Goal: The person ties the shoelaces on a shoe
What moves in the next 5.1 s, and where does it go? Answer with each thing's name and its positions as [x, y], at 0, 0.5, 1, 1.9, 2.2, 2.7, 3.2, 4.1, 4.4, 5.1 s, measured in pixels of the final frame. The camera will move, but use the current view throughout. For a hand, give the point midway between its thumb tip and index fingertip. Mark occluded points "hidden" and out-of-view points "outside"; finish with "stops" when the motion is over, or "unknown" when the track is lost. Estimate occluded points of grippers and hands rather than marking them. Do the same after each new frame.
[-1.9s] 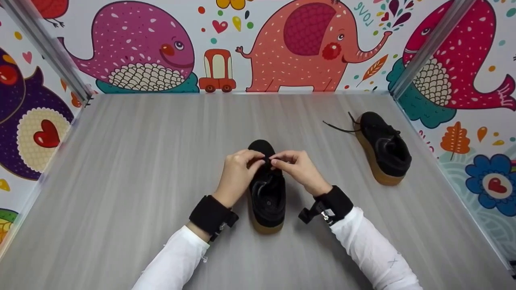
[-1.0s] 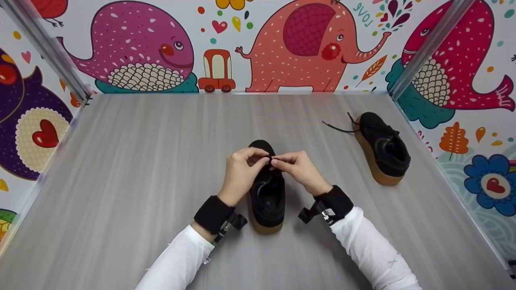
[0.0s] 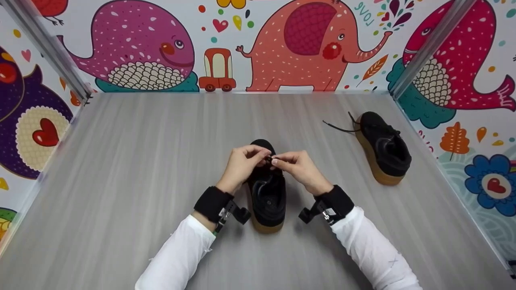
left hand: [269, 155] [274, 163] [274, 165] [272, 167] [272, 167] [273, 166] [275, 168] [273, 167] [269, 168] [260, 169]
right hand: [271, 165] [271, 165] [271, 163] [277, 163] [276, 171] [277, 171] [275, 171] [275, 169] [279, 168] [289, 169]

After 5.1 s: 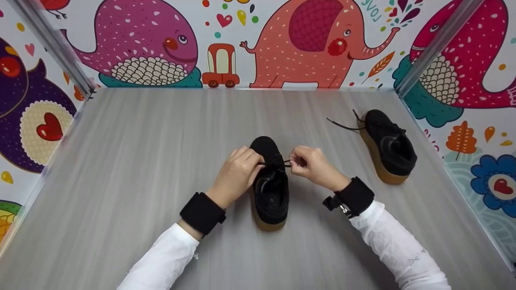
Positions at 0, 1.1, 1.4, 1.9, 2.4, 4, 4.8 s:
black sneaker with gum sole: [269, 184] [269, 183] [269, 184] [270, 183] [269, 183] [268, 180] [249, 170]
left hand: [263, 166] [251, 174] [257, 172] [259, 172] [251, 176] [258, 189] [239, 178]
right hand: [292, 167] [298, 174] [288, 172] [294, 172] [300, 176] [284, 188] [261, 176]

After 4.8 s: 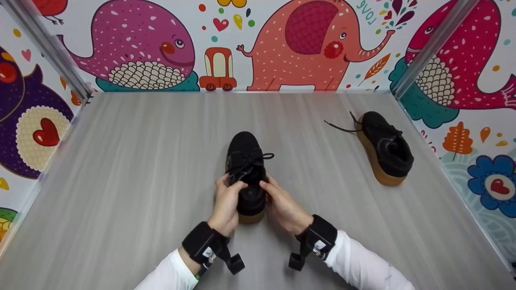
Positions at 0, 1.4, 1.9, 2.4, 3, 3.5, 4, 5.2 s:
black sneaker with gum sole: [246, 174] hidden hidden [149, 147] [144, 148] stops
right hand: [259, 179] [176, 190] [175, 199] [179, 195] [270, 134] [381, 100] [412, 130] [397, 143]

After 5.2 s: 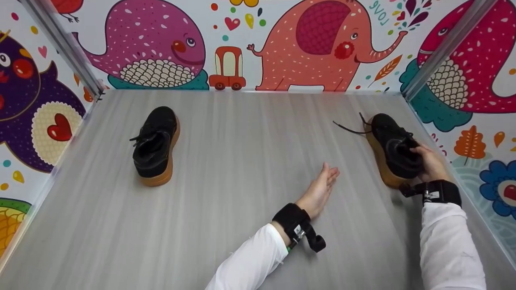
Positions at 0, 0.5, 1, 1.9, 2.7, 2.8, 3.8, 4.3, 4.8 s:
black sneaker with gum sole: [394, 150] [379, 145] [361, 140] [297, 134] [269, 158] [270, 163] [271, 172] stops
left hand: [332, 170] [331, 169] [331, 158] [290, 140] [261, 165] [261, 169] [260, 178] [258, 168] [261, 147]

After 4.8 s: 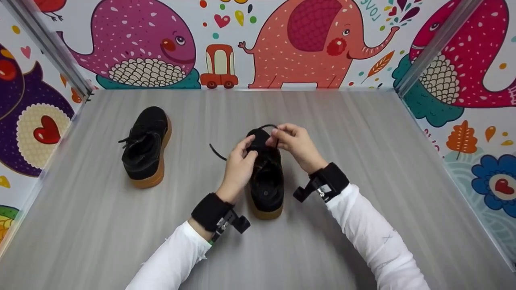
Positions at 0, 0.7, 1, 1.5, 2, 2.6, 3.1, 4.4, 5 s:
left hand: [254, 146] [252, 159] [254, 159] [254, 149] [255, 144] [265, 131] [281, 130] [257, 138] [239, 138]
right hand: [272, 136] [298, 136] [290, 142] [279, 147] [272, 143] [265, 147] [266, 151] [265, 146] [263, 146]

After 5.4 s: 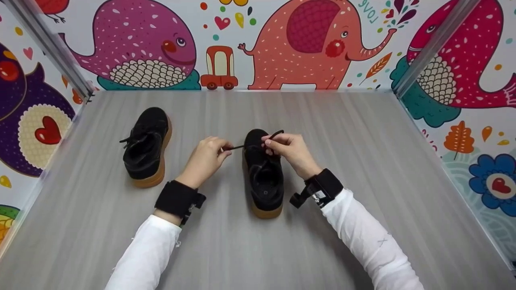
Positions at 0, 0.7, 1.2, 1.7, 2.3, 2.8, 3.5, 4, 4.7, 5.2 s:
left hand: [232, 154] [231, 165] [233, 164] [252, 158] [264, 164] [266, 164] [259, 156] [263, 155] [241, 151] [221, 162]
right hand: [263, 145] [263, 145] [266, 144] [267, 140] [267, 142] [266, 143] [267, 143] [265, 143] [269, 144] [276, 147]

